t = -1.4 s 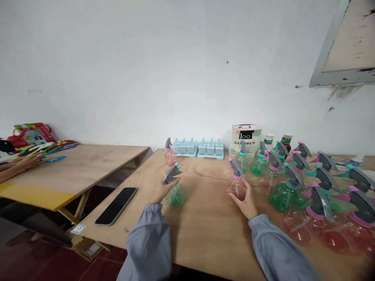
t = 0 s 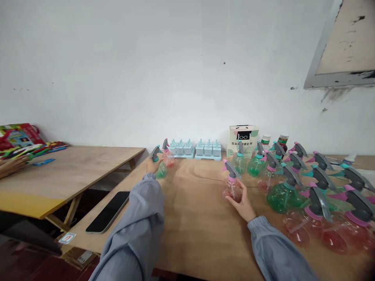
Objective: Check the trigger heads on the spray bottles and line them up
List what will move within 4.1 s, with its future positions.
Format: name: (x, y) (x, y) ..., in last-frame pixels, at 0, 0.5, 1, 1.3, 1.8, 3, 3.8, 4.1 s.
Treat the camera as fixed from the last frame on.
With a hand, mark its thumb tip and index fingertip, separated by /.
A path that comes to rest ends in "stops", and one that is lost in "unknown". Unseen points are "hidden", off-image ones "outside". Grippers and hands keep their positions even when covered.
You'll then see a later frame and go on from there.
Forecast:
pink spray bottle: (233, 186) (229, 186) (207, 189) (206, 187) (200, 193) (205, 197) (204, 195) (190, 192)
green spray bottle: (240, 160) (240, 160) (240, 160) (239, 158) (235, 184) stops
left hand: (164, 158)/(158, 156) (181, 168)/(167, 158) (212, 189)/(203, 168) (211, 188)/(201, 169) (208, 183)/(204, 177) (204, 183)/(202, 181) (203, 181)/(201, 177) (193, 180)/(191, 176)
right hand: (227, 196)/(237, 181) (223, 198)/(233, 184) (234, 176)/(241, 170) (231, 163)/(245, 161) (230, 194)/(243, 183) stops

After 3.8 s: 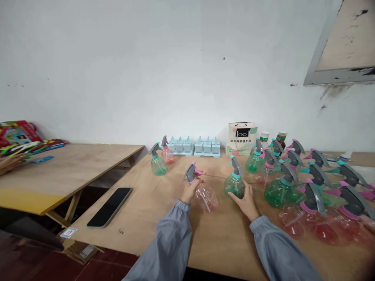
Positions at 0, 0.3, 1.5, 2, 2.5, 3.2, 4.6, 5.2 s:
pink spray bottle: (203, 191) (190, 188) (147, 172) stops
green spray bottle: (235, 182) (234, 181) (231, 184) (215, 191) (212, 201) (214, 200) (216, 203) (160, 194)
pink spray bottle: (300, 215) (300, 215) (300, 215) (300, 215) (299, 218) (241, 177) stops
left hand: (203, 177)/(201, 173) (193, 176)/(190, 172) (156, 172)/(137, 164) (220, 187)/(211, 169) (216, 186)/(214, 172) (208, 180)/(215, 176) (214, 186)/(219, 181) unknown
right hand: (230, 191)/(241, 180) (229, 191)/(240, 180) (227, 195)/(237, 182) (244, 227)/(248, 207) (280, 225)/(298, 215) (233, 186)/(249, 176) (233, 189)/(246, 178) (234, 188)/(246, 178)

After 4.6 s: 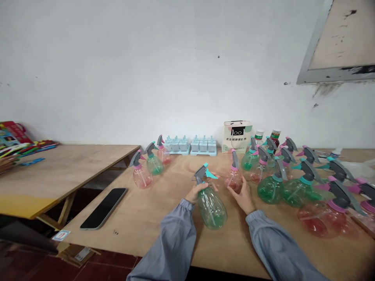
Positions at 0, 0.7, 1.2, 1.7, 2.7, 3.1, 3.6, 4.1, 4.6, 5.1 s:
green spray bottle: (210, 201) (159, 195) (127, 190) stops
pink spray bottle: (235, 175) (235, 176) (234, 176) (229, 180) (207, 197) (207, 199) (208, 199) (209, 197) (209, 197) (185, 176)
green spray bottle: (272, 186) (272, 186) (272, 186) (272, 186) (266, 185) (238, 180) stops
right hand: (228, 187)/(241, 176) (229, 186)/(241, 176) (230, 187)/(241, 176) (224, 191)/(235, 180) (258, 185)/(272, 178) (234, 181)/(242, 173) (232, 184)/(243, 173) stops

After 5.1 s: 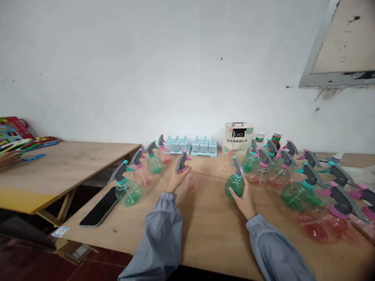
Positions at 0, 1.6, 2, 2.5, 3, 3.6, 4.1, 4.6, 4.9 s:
pink spray bottle: (185, 176) hidden (175, 149) stops
green spray bottle: (236, 182) (232, 184) (230, 185) (219, 187) (208, 192) (205, 194) stops
pink spray bottle: (260, 170) (260, 170) (260, 170) (260, 170) (260, 170) (261, 171) (261, 171) (242, 178) (238, 178)
right hand: (230, 188)/(242, 176) (228, 191)/(237, 180) (226, 192)/(235, 180) (216, 196)/(223, 180) (246, 180)/(261, 170) (253, 177)/(267, 168) (250, 178)/(267, 170) (234, 185)/(248, 173) (232, 187)/(245, 175)

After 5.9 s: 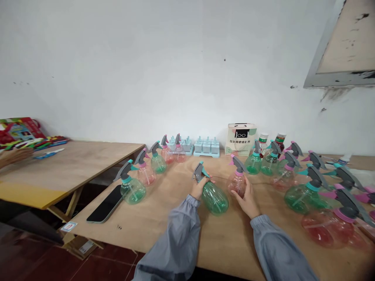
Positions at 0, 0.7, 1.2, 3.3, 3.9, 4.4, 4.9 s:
green spray bottle: (212, 193) (202, 189) (176, 173) (173, 158) stops
pink spray bottle: (237, 180) (237, 179) (238, 179) hidden (208, 193) stops
green spray bottle: (254, 160) (254, 160) (254, 160) (253, 160) (244, 181) (237, 183) (237, 183)
left hand: (211, 177)/(208, 174) (208, 178)/(206, 170) (179, 166)/(175, 164) unknown
right hand: (233, 189)/(244, 176) (233, 190)/(244, 176) (233, 189)/(244, 176) (246, 161)/(260, 161) (237, 186)/(251, 178) (231, 190)/(244, 180) (231, 190)/(243, 180)

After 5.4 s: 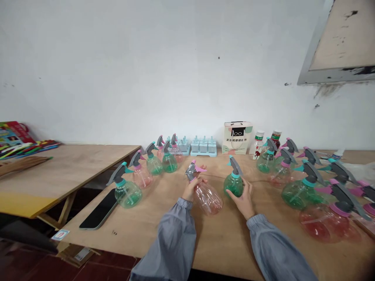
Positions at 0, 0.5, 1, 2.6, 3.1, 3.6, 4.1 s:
pink spray bottle: (206, 193) (206, 194) (180, 186) (159, 170) stops
green spray bottle: (234, 182) (234, 182) (234, 181) (216, 191) (207, 192) (205, 202) (208, 201)
pink spray bottle: (328, 219) (328, 219) (328, 219) (328, 219) (328, 219) (268, 193) (240, 178)
left hand: (202, 178)/(204, 171) (203, 178)/(203, 170) (185, 172)/(181, 166) (223, 186)/(210, 168) (215, 185)/(211, 168) (205, 183)/(209, 171) (205, 182)/(208, 174)
right hand: (228, 189)/(240, 178) (228, 188)/(240, 177) (228, 189)/(240, 177) (227, 200)/(233, 185) unknown

